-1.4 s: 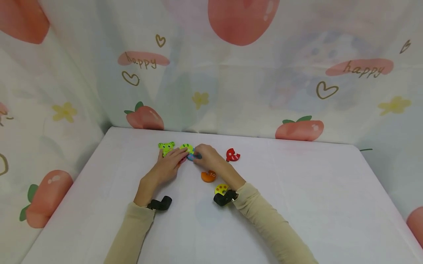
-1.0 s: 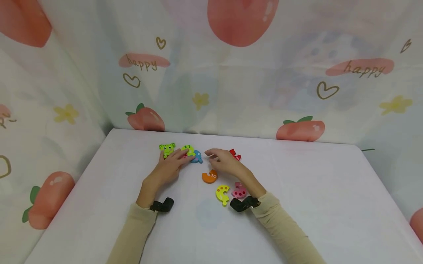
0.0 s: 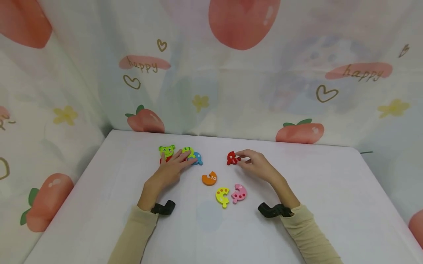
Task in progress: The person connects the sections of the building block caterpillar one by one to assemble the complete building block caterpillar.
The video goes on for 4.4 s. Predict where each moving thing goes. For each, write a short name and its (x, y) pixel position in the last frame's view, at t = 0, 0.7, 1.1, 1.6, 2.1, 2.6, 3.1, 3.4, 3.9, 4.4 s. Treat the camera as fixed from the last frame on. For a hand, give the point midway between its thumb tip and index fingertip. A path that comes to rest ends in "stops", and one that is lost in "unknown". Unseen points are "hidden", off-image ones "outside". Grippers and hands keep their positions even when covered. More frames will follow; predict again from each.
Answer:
yellow dotted caterpillar block: (222, 197) (222, 197) (222, 195) (224, 192) (225, 183) (224, 181) (218, 174) (203, 164) stops
right hand: (243, 159) (230, 191) (228, 198) (229, 192) (232, 178) (231, 184) (226, 175) (211, 166) stops

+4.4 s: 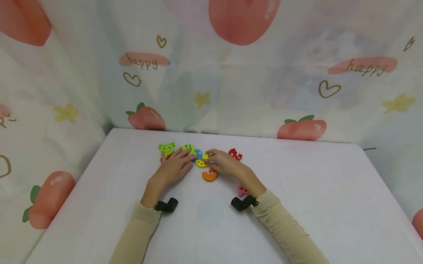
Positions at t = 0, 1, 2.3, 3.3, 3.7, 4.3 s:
red striped caterpillar block: (235, 155) (235, 155) (234, 157) (236, 156) (233, 162) (232, 163)
right hand: (214, 163) (224, 157) (241, 156) (241, 160) (244, 161) (238, 166)

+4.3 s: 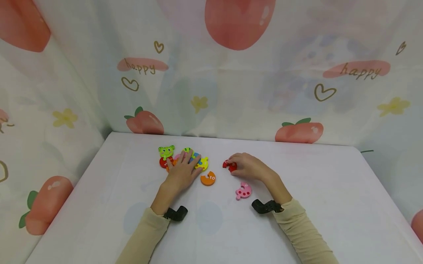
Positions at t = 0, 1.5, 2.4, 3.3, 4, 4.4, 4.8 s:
red striped caterpillar block: (230, 166) (208, 158) (209, 159) (212, 159) stops
right hand: (236, 169) (213, 160) (215, 161) (224, 161) (247, 186) (247, 189) (248, 190)

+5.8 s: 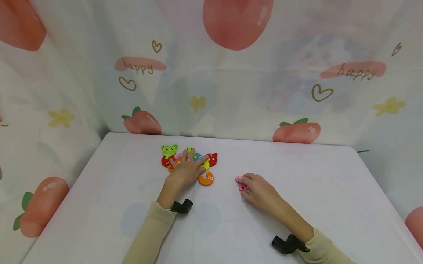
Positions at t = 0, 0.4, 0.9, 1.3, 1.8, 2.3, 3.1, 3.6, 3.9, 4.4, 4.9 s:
pink dotted caterpillar block: (242, 183) (238, 181) (221, 155) (218, 154) (217, 154) (218, 155) (216, 154) (219, 156) (219, 156) (223, 157) (223, 157)
orange caterpillar tail block: (206, 179) (206, 179) (206, 179) (206, 179) (206, 179) (206, 179) (206, 179) (206, 179) (204, 181) (225, 180) (229, 177)
right hand: (246, 187) (241, 183) (223, 155) (222, 153) (222, 156) (224, 157) (224, 158) (213, 185) (213, 186) (232, 183) (234, 180)

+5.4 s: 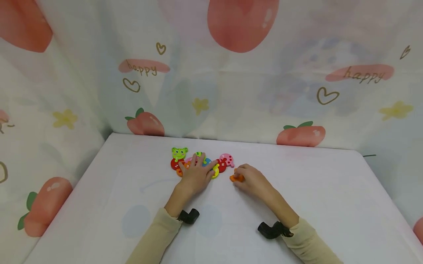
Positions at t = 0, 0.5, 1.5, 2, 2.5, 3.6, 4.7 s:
caterpillar block chain with green head: (188, 162) (188, 162) (188, 162) (188, 162) (188, 162) (198, 162) (203, 165)
blue caterpillar block: (207, 162) (207, 162) (207, 162) (207, 162) (207, 162) (216, 164) (222, 168)
yellow dotted caterpillar block: (215, 172) (214, 171) (214, 171) (214, 171) (214, 171) (223, 172) (229, 176)
red striped caterpillar block: (221, 166) (221, 165) (221, 165) (221, 165) (221, 165) (230, 165) (236, 170)
pink dotted caterpillar block: (227, 160) (227, 159) (227, 159) (227, 159) (227, 159) (238, 159) (244, 164)
orange caterpillar tail block: (237, 178) (237, 178) (237, 171) (235, 167) (235, 166) (246, 167) (252, 173)
right hand: (241, 181) (241, 181) (240, 175) (237, 170) (237, 169) (248, 172) (255, 177)

